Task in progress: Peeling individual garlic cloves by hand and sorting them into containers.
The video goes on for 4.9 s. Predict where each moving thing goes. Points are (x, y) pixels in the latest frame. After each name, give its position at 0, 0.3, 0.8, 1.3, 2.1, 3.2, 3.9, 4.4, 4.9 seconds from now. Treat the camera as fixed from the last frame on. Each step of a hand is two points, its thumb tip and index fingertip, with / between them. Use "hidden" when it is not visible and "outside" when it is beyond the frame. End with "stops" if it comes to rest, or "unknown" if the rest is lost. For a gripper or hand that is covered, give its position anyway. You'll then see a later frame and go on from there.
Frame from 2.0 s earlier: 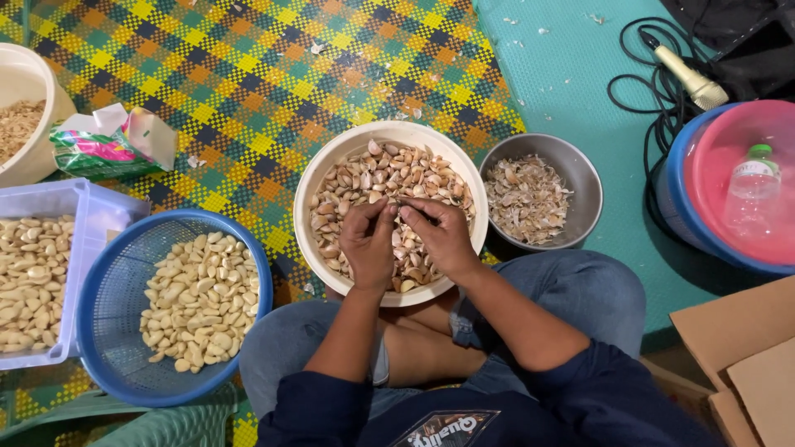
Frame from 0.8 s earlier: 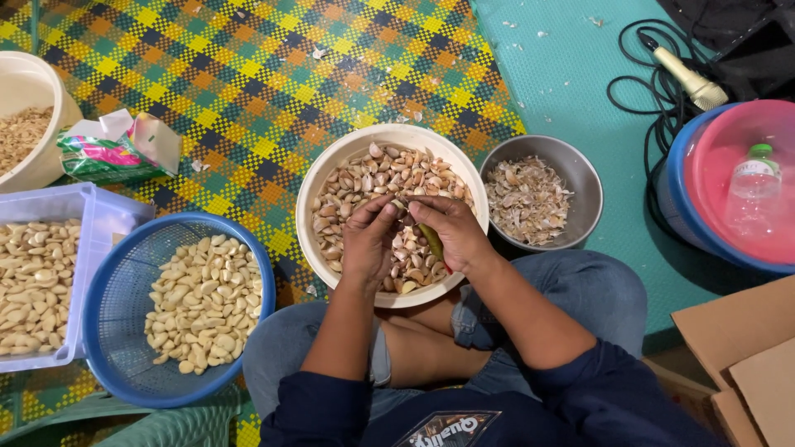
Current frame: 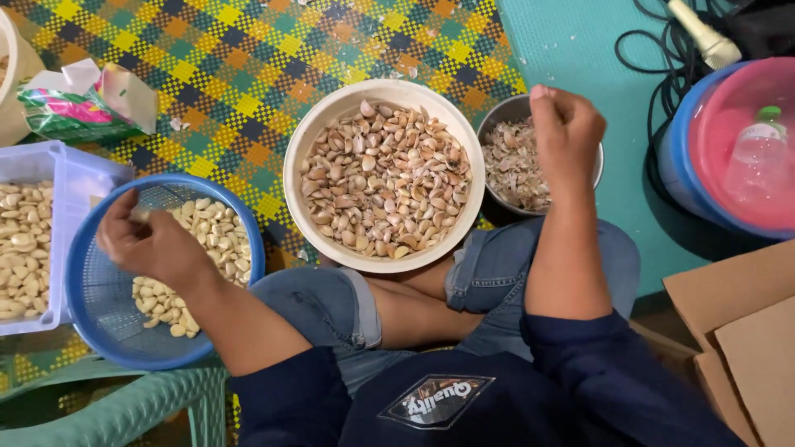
small paring knife: (523, 136) (577, 104) (555, 107) (549, 109) (544, 113) (540, 109) (430, 168) (409, 168) (374, 157)
pale garlic clove: (139, 215) (201, 207) hidden hidden hidden hidden hidden hidden hidden
garlic clove: hidden hidden hidden hidden hidden hidden (396, 170) (365, 163) (347, 152)
left hand: (150, 219)/(137, 195) (208, 193)/(186, 167) (338, 169)/(316, 140) (451, 197)/(445, 157) (393, 167)/(401, 144) (444, 169)/(447, 159) (386, 181)/(383, 164) (365, 174)/(360, 156) (335, 165)/(339, 146)
right hand: (541, 94)/(542, 127) (557, 98)/(566, 104) (541, 100)/(544, 85) (536, 100)/(535, 90) (528, 105)/(528, 99) (526, 104)/(526, 94) (402, 171)/(396, 156) (379, 170)/(381, 161) (385, 178)/(367, 143)

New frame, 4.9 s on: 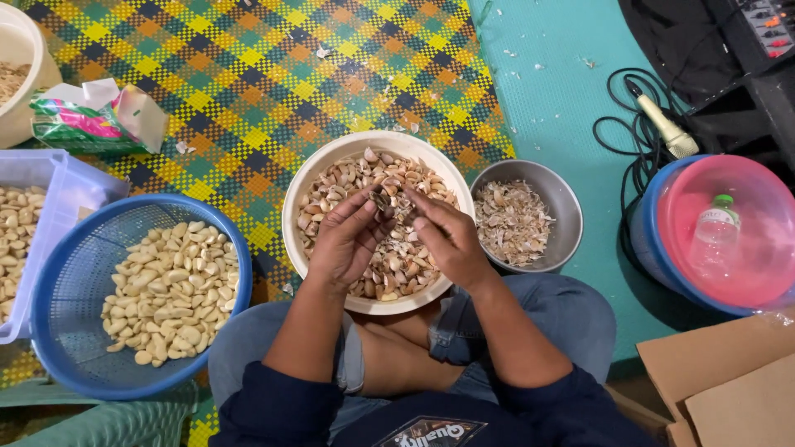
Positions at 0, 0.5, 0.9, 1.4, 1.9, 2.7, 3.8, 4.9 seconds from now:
garlic clove: (380, 197) (382, 203) (386, 205) (384, 208) (387, 207) (391, 211) (394, 201) (396, 198)
left hand: (368, 207)/(373, 191) (372, 211)/(375, 198) (380, 214)/(378, 204) (381, 216)/(377, 205) (383, 214)/(379, 203) (386, 216)/(381, 208) (382, 205)/(384, 196) (382, 199)/(388, 194)
right hand: (420, 225)/(406, 192) (407, 234)/(398, 208) (412, 229)/(400, 207) (409, 229)/(399, 208) (410, 229)/(400, 211) (407, 226)/(401, 212) (408, 226)/(397, 198) (408, 220)/(398, 198)

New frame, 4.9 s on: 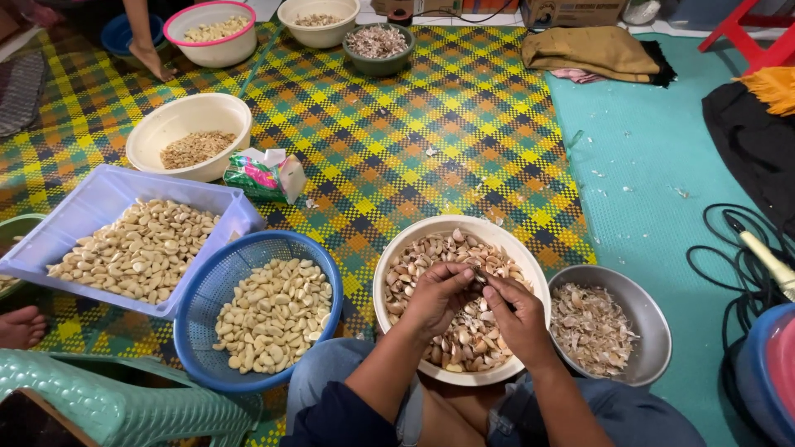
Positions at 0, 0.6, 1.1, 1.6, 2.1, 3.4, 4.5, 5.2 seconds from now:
small paring knife: (484, 281) (484, 281) (488, 285) (493, 295) (505, 310) (623, 292) (520, 281) (494, 284)
garlic clove: (478, 274) (476, 279) (479, 283) (478, 291) (474, 296) (467, 274) (475, 279) (480, 278)
left hand: (465, 274)/(471, 270) (470, 281)/(466, 277) (476, 292)/(467, 288) (467, 293)/(465, 289) (461, 292)/(467, 286) (459, 276)/(465, 264) (473, 284)/(471, 270) (478, 283)/(476, 266)
right hand: (486, 295)/(480, 275) (487, 292)/(483, 276) (489, 294)/(488, 283) (491, 297)/(486, 296) (497, 295)/(492, 291) (619, 292)/(622, 286) (516, 285)/(513, 276) (496, 291)/(491, 283)

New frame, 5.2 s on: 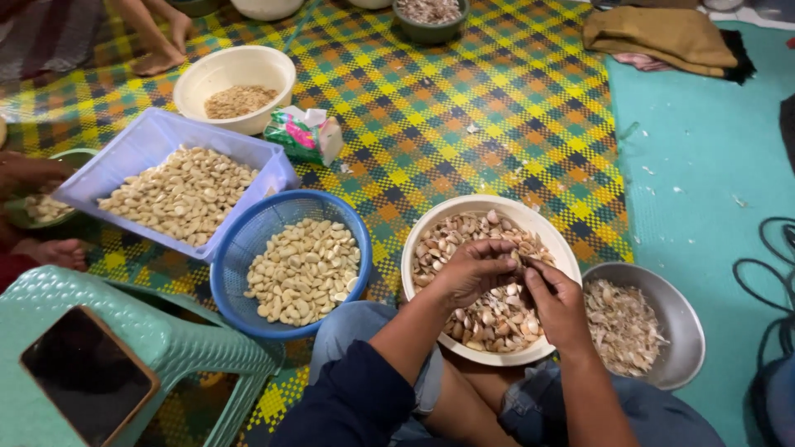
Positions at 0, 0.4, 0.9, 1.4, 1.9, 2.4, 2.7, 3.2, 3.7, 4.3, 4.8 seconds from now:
small paring knife: (529, 266) (531, 271) (525, 273) (520, 276) (520, 276) (519, 276) (521, 274) (529, 275) (533, 276) (533, 284) (543, 293)
garlic clove: (515, 258) (512, 266) (512, 268) (511, 269) (510, 270) (510, 272) (511, 271) (516, 271) (518, 271) (513, 277) (507, 270)
left hand: (513, 262)/(512, 246) (501, 274)/(502, 260) (498, 277)/(501, 265) (500, 276)/(501, 264) (499, 277)/(501, 265) (498, 279)/(500, 269) (498, 279)/(499, 269) (510, 284)/(507, 275) (513, 279)/(510, 270) (505, 281)/(506, 272) (500, 272)/(505, 264)
right hand: (530, 272)/(525, 265) (526, 285)/(527, 264) (518, 286)/(521, 263) (518, 287)/(518, 263) (519, 289)/(519, 263) (520, 286)/(518, 262) (521, 285)/(520, 265) (525, 278)/(523, 265) (529, 274)/(524, 266) (527, 281)/(522, 274) (536, 280)/(534, 269)

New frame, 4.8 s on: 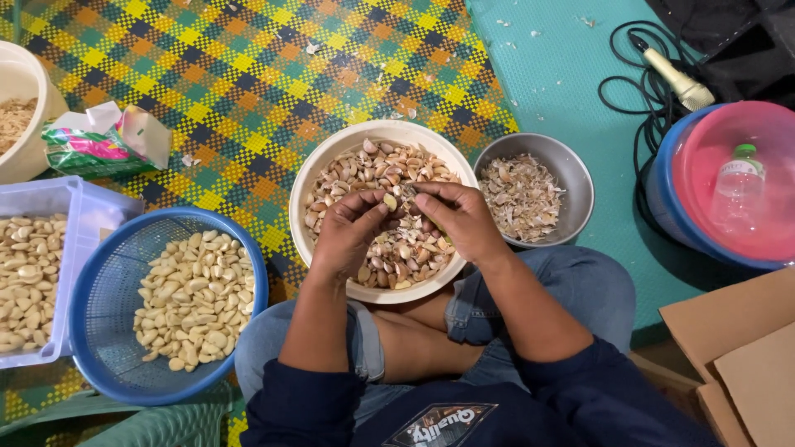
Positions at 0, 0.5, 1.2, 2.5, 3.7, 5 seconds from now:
small paring knife: (432, 211) (410, 204) (412, 204) (567, 144) (417, 199) (415, 206)
left hand: (383, 208)/(386, 195) (385, 208)/(383, 197) (392, 213)/(385, 203) (391, 216)/(381, 193) (404, 219)/(388, 200) (403, 217)/(387, 207)
right hand: (421, 201)/(416, 189) (404, 214)/(399, 188) (409, 212)/(402, 196) (560, 146)/(560, 142) (420, 205)/(404, 189) (416, 211)/(404, 200)

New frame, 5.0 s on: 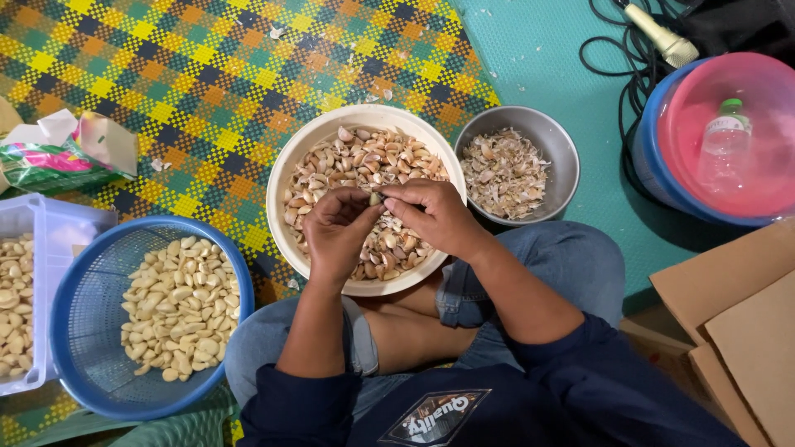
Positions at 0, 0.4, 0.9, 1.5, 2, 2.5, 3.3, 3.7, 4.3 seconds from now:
small paring knife: (391, 197) (390, 194) (393, 187) (392, 190) (398, 183) (430, 163) (556, 127) (512, 141) (456, 200)
garlic clove: (375, 199) (372, 196) (360, 190) (363, 193) hidden hidden hidden hidden hidden
left hand: (381, 210)/(364, 200) (380, 207)/(362, 196) (353, 194)/(352, 176) (356, 199)/(356, 180) (50, 274)/(36, 264) (198, 270)/(169, 249) (332, 221)/(322, 196) (326, 219)/(315, 198) (326, 217)/(313, 198)
right hand: (392, 203)/(379, 193) (395, 205)/(385, 192) (395, 199)/(386, 179) (395, 200)/(387, 182) (399, 198)/(392, 176) (428, 180)/(423, 155) (532, 131)/(545, 134) (498, 143)/(514, 110) (410, 188)/(409, 187)

